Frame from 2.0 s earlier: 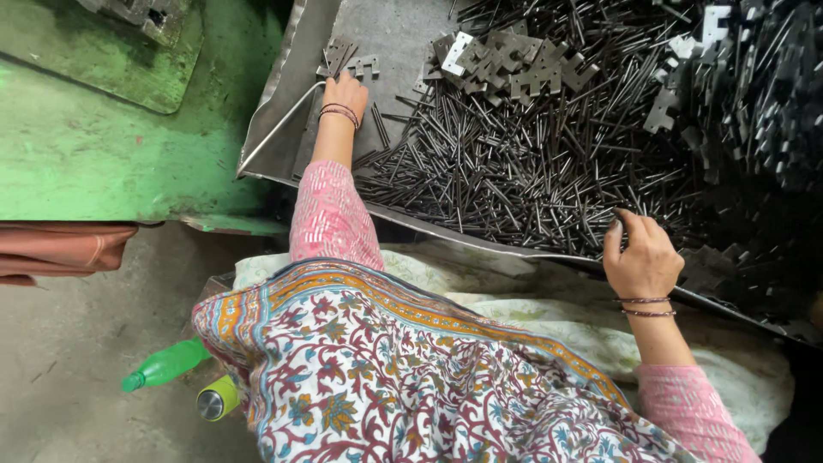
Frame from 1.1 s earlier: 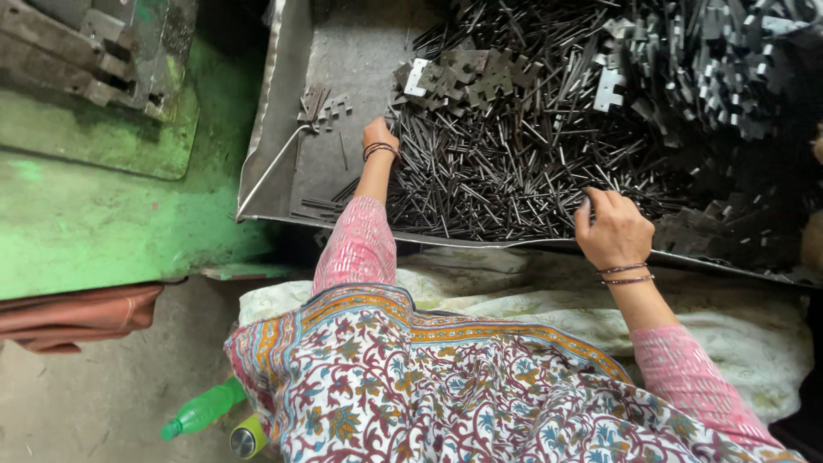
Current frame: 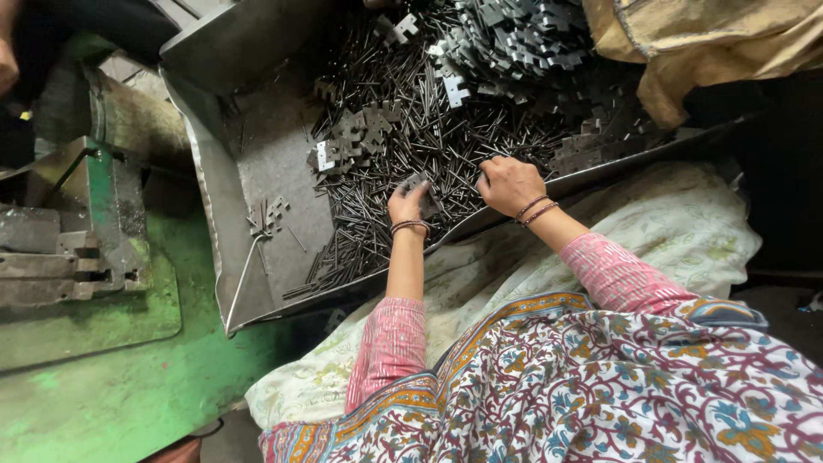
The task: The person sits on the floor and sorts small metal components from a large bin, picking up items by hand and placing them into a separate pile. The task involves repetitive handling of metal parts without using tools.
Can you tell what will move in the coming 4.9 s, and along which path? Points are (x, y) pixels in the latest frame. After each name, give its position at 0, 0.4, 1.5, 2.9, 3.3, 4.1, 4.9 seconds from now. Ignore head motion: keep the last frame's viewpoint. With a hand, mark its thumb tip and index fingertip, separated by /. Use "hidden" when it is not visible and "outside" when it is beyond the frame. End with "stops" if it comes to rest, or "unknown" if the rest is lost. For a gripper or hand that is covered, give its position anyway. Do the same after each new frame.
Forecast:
notched metal hinge plate: (422, 194) (423, 192) (429, 185) (437, 198) (440, 200) (434, 192) (442, 204)
dark notched hinge plate: hidden hidden (514, 74) (472, 160) (465, 170) (478, 175) (483, 183)
left hand: (424, 178)/(415, 170) (437, 182)/(425, 179) (441, 188)/(431, 174) (430, 180)/(428, 171) stops
right hand: (481, 174)/(487, 171) (486, 175)/(486, 167) (517, 92)/(519, 91) (487, 157)/(488, 151) (477, 160)/(474, 155) (488, 183)/(471, 167) (499, 192)/(470, 172)

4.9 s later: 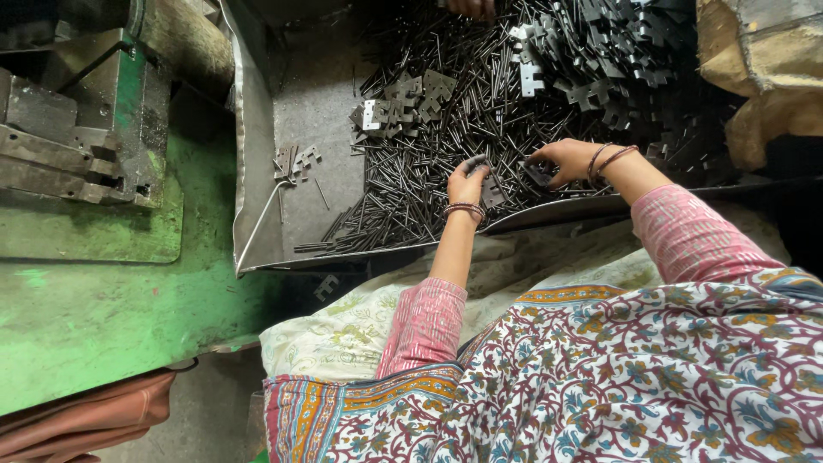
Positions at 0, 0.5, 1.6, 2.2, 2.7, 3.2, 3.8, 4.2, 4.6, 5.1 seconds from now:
notched metal hinge plate: (489, 188) (490, 178) (496, 145) hidden hidden hidden hidden hidden hidden hidden
dark notched hinge plate: (538, 174) (503, 178) (503, 145) hidden hidden hidden hidden hidden hidden hidden
notched metal hinge plate: hidden hidden hidden hidden hidden hidden hidden (294, 170) (305, 174) (319, 179)
left hand: (485, 166)/(483, 155) (469, 156)/(482, 156) (473, 152)/(474, 143) (496, 159)/(500, 153) (393, 146)/(394, 142) (311, 157)/(292, 137) (323, 164)/(316, 150) (407, 144)/(404, 140) (314, 154)/(311, 152) (322, 178)/(319, 177)
right hand: (552, 186)/(525, 160) (516, 193)/(501, 158) (507, 153)/(507, 135) unknown

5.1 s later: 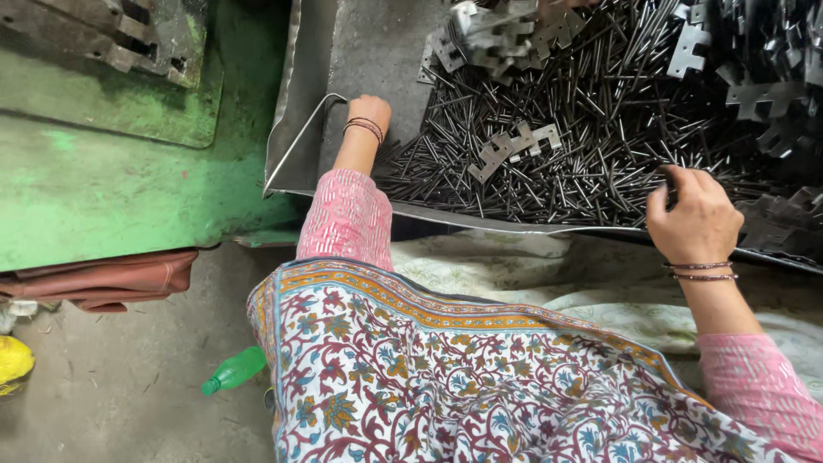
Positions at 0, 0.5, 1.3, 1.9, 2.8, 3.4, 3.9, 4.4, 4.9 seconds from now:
notched metal hinge plate: (378, 124) (391, 133) (469, 141) (538, 148) (555, 174) (566, 173) (566, 178) (560, 182) (570, 179)
dark notched hinge plate: hidden hidden hidden hidden hidden hidden (756, 178) (578, 184) (577, 167)
left hand: (380, 116)/(377, 112) (403, 127)/(391, 110) (583, 176)/(601, 172) (534, 118)/(530, 107) (550, 168)/(545, 144) (556, 173)/(554, 149) (558, 175)/(557, 155) (543, 153)/(550, 151) (559, 164)/(563, 153)
right hand: (664, 188)/(667, 178) (654, 185)/(666, 170) (661, 189)/(673, 168) (641, 186)/(646, 178) (616, 171)/(619, 166) (636, 175)/(645, 160) (749, 193)/(750, 181) (593, 173)/(593, 167) (589, 172)/(591, 155)

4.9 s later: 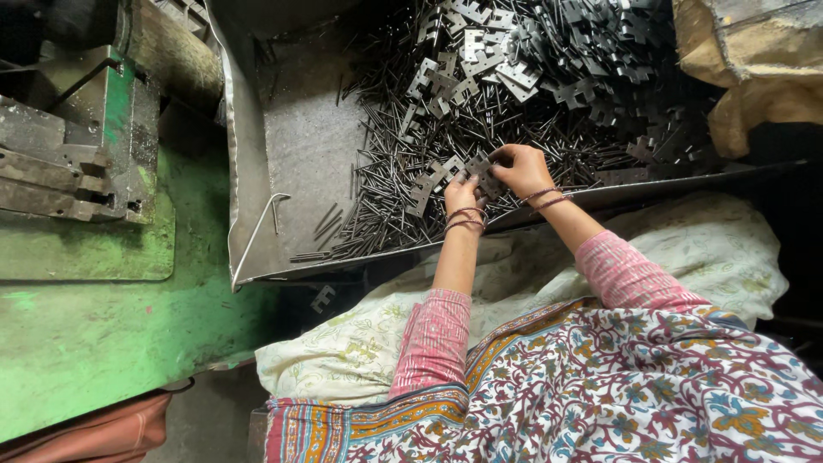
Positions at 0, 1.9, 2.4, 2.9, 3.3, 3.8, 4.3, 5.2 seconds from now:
silver notched hinge plate: (435, 176) (435, 176) (435, 176) (471, 164) (481, 167) (490, 164) stops
left hand: (475, 174)/(476, 165) (504, 168)/(502, 161) (428, 191)/(422, 177) (483, 172)/(489, 163) (479, 167)/(478, 162) (499, 175)/(487, 163) stops
right hand: (494, 167)/(492, 156) (624, 25)/(621, 16) (565, 157)/(562, 149) (518, 178)/(514, 173) (519, 174)/(521, 165) (514, 167)/(517, 157) (614, 134)/(615, 123) (619, 138)/(620, 129)

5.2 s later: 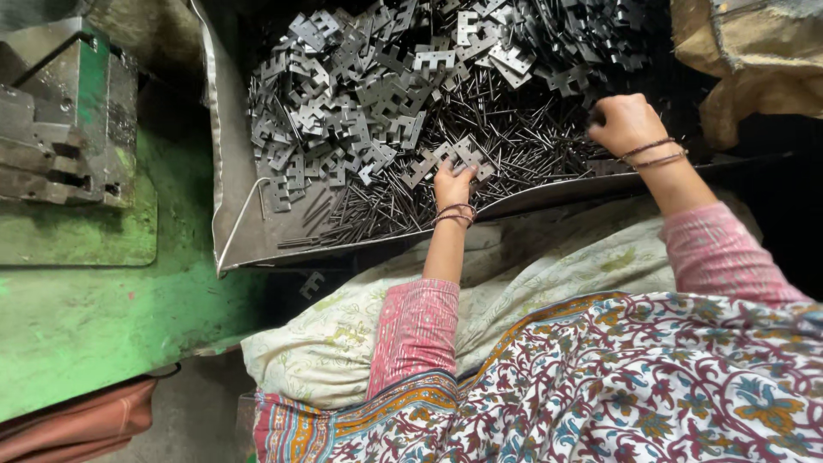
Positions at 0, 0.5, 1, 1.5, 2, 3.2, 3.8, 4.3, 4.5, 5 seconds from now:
silver notched hinge plate: (473, 158) (462, 153) (467, 149) (474, 137) hidden hidden hidden hidden hidden hidden
notched metal hinge plate: (595, 117) (468, 147) (473, 149) (480, 138) hidden hidden hidden hidden hidden hidden
silver notched hinge plate: hidden hidden hidden hidden hidden (435, 153) (439, 155) (467, 150) (460, 156) (468, 154)
left hand: (474, 167)/(464, 152) (465, 163)/(457, 149) (466, 160)/(456, 145) (467, 155)/(461, 140) (475, 150)/(474, 137) (425, 171)/(415, 155) (431, 159)/(437, 150) (470, 168)/(449, 147) (469, 169)/(461, 152) (471, 166)/(461, 149)
right hand: (594, 129)/(595, 119) (487, 155)/(482, 146) (488, 163)/(485, 147) (491, 150)/(485, 129) unknown

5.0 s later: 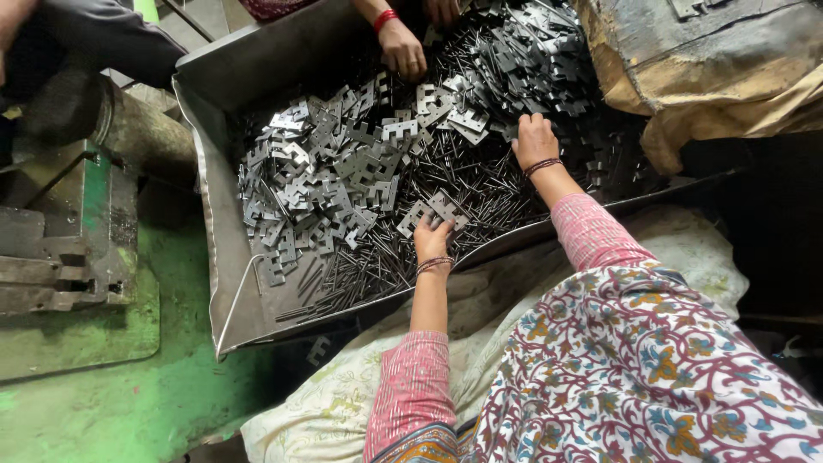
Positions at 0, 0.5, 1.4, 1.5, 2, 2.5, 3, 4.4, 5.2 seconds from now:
dark notched hinge plate: hidden hidden (521, 140) (522, 137) (517, 141) (514, 150) (513, 161) (452, 204) (453, 206)
right hand: (514, 142)/(524, 125) (517, 151)/(516, 149) (523, 153)/(536, 135) (525, 153)/(537, 136) (524, 149)/(532, 126) (520, 159)/(522, 131) (520, 157)/(517, 146) (457, 209)/(451, 192) (457, 220)/(451, 196)

